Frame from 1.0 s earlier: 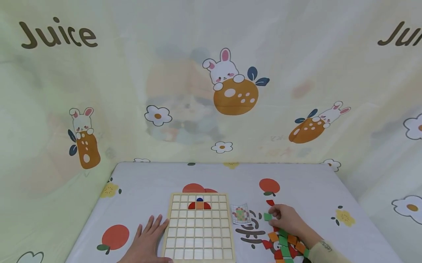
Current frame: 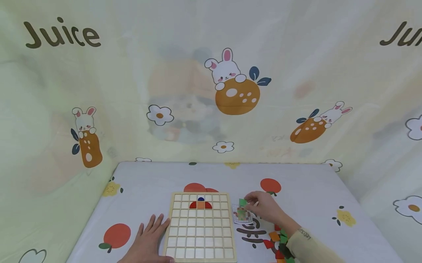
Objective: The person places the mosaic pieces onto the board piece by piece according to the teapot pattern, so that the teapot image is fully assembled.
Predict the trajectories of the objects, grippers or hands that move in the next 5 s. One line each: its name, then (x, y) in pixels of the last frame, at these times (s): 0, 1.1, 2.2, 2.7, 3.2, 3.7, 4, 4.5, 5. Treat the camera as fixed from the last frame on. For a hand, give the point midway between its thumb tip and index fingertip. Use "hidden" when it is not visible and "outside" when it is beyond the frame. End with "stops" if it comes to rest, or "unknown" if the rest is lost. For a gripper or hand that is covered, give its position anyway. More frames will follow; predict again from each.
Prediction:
green square tile: (243, 202) (196, 211) (192, 213) stops
right hand: (250, 202) (206, 212) (201, 212) (214, 204) (221, 206) (204, 211) (207, 208) (265, 201) (296, 216)

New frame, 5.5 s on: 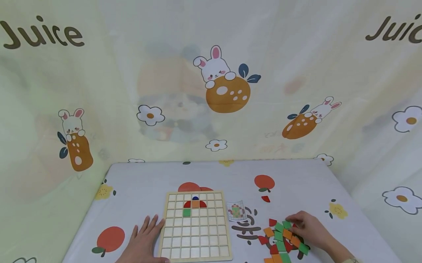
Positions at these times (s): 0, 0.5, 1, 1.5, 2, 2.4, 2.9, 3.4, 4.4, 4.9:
green square tile: (288, 225) (288, 224) (283, 213) (244, 205) (210, 210) (199, 212) (196, 212) stops
right hand: (291, 220) (292, 220) (289, 211) (250, 205) (218, 207) (208, 209) (205, 210) (205, 210) (278, 209) (282, 223)

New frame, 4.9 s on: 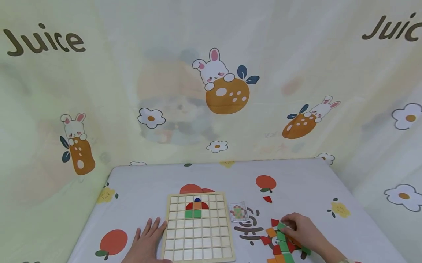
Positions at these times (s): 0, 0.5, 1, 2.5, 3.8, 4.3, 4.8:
green square tile: (282, 226) (283, 225) (283, 225) (210, 210) (205, 213) stops
right hand: (283, 222) (286, 223) (288, 224) (218, 208) (213, 211) (217, 205) (245, 199)

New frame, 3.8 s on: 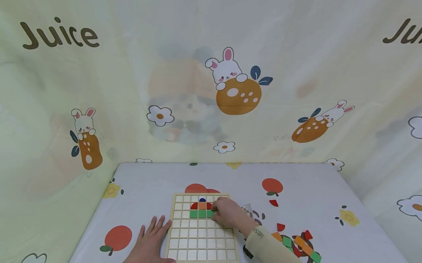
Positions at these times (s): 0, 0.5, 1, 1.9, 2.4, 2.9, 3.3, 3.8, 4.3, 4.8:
green square tile: (287, 241) (287, 241) (287, 241) (287, 241) (287, 241) (287, 241) (287, 240) (288, 238) (290, 234) (266, 220)
right hand: (218, 212) (222, 207) (252, 202) (292, 221) (293, 232) (291, 236) (289, 237) (292, 237) (295, 233) (271, 219)

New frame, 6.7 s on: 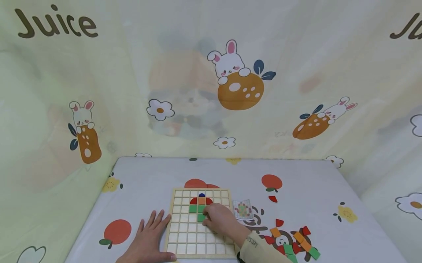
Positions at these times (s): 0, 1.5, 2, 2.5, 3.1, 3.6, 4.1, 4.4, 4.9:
orange square tile: (275, 232) (275, 232) (275, 232) (276, 232) (275, 226) (254, 218) (221, 216) (207, 216) (195, 217)
right hand: (209, 216) (298, 220) (283, 229) (281, 230) (281, 224) (260, 218) (228, 216) (215, 214) (203, 215)

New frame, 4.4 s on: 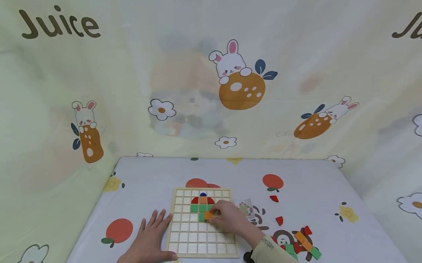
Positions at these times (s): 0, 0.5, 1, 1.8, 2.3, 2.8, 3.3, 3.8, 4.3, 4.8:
orange square tile: (208, 216) (196, 216) stops
orange square tile: (299, 236) (299, 236) (299, 236) (299, 236) (299, 236) (299, 236) (300, 236) (299, 233) (298, 232) (294, 227)
right hand: (216, 214) (205, 214) (203, 215) (225, 209) (270, 211) (296, 225) (299, 232) (301, 230) (301, 230) (298, 226)

